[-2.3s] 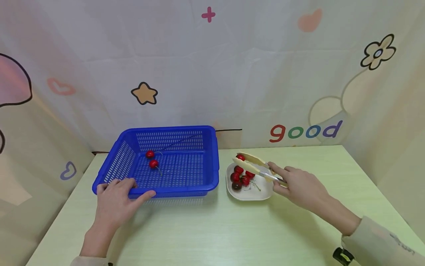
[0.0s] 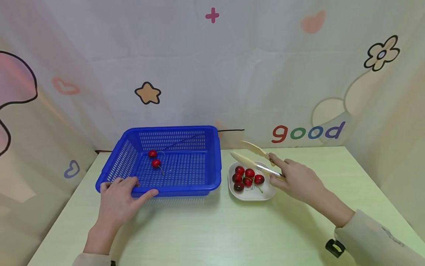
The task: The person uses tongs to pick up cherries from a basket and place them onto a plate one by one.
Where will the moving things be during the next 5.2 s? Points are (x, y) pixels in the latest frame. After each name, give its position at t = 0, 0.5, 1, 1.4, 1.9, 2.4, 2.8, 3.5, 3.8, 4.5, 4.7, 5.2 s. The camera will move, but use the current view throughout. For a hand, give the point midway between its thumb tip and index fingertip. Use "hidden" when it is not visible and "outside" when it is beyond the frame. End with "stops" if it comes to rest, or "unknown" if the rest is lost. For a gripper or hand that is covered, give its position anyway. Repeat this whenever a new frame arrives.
cream and steel tongs: (260, 162) (243, 154) (227, 150) (214, 148) (198, 144) (182, 146) (176, 150) (171, 152) (165, 154) (165, 155) (165, 155) (169, 153)
right hand: (268, 164) (254, 156) (237, 151) (224, 148) (208, 144) (192, 145) (185, 148) (181, 152) (176, 154) (177, 160) (176, 160) (180, 157)

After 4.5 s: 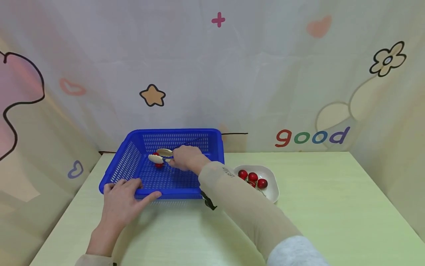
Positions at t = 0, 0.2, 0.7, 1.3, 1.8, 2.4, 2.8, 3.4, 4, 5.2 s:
cream and steel tongs: (169, 157) (168, 157) (172, 155) (177, 153) (188, 150) (197, 155) (213, 159) (251, 171) (271, 186) (277, 195)
red cherry: (157, 154) (157, 155) (159, 153) (159, 150) (166, 146) (172, 150) (185, 149) (220, 155) (243, 171) (252, 196)
right hand: (180, 162) (180, 162) (183, 159) (188, 153) (197, 151) (210, 156) (227, 161) (262, 173) (281, 189) (285, 197)

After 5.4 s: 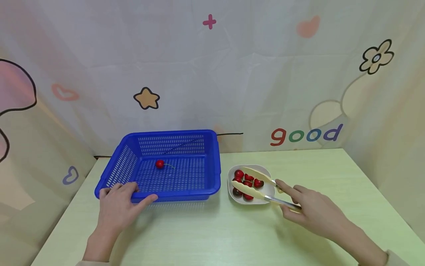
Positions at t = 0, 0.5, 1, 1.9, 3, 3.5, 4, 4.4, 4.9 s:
cream and steel tongs: (268, 191) (249, 181) (225, 175) (197, 161) (176, 164) (177, 165) (176, 166) (173, 163) (178, 161)
red cherry: (160, 164) (160, 164) (160, 164) (160, 164) (160, 164) (160, 164) (159, 165) (155, 160) (156, 155)
right hand: (277, 191) (258, 180) (236, 176) (206, 159) (185, 164) (186, 165) (184, 166) (183, 163) (186, 161)

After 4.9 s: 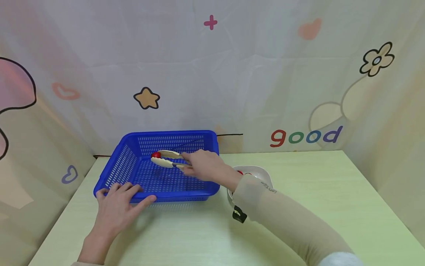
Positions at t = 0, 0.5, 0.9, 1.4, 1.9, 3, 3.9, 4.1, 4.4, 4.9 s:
cream and steel tongs: (177, 161) (191, 154) (207, 150) (230, 156) (253, 163) (279, 185) (297, 178) (299, 178) stops
red cherry: (156, 155) (168, 145) (184, 140) (207, 142) (231, 148) (257, 174) stops
right hand: (186, 161) (201, 155) (218, 153) (239, 159) (261, 166) (285, 185) (299, 179) (301, 180) (303, 183) (306, 184)

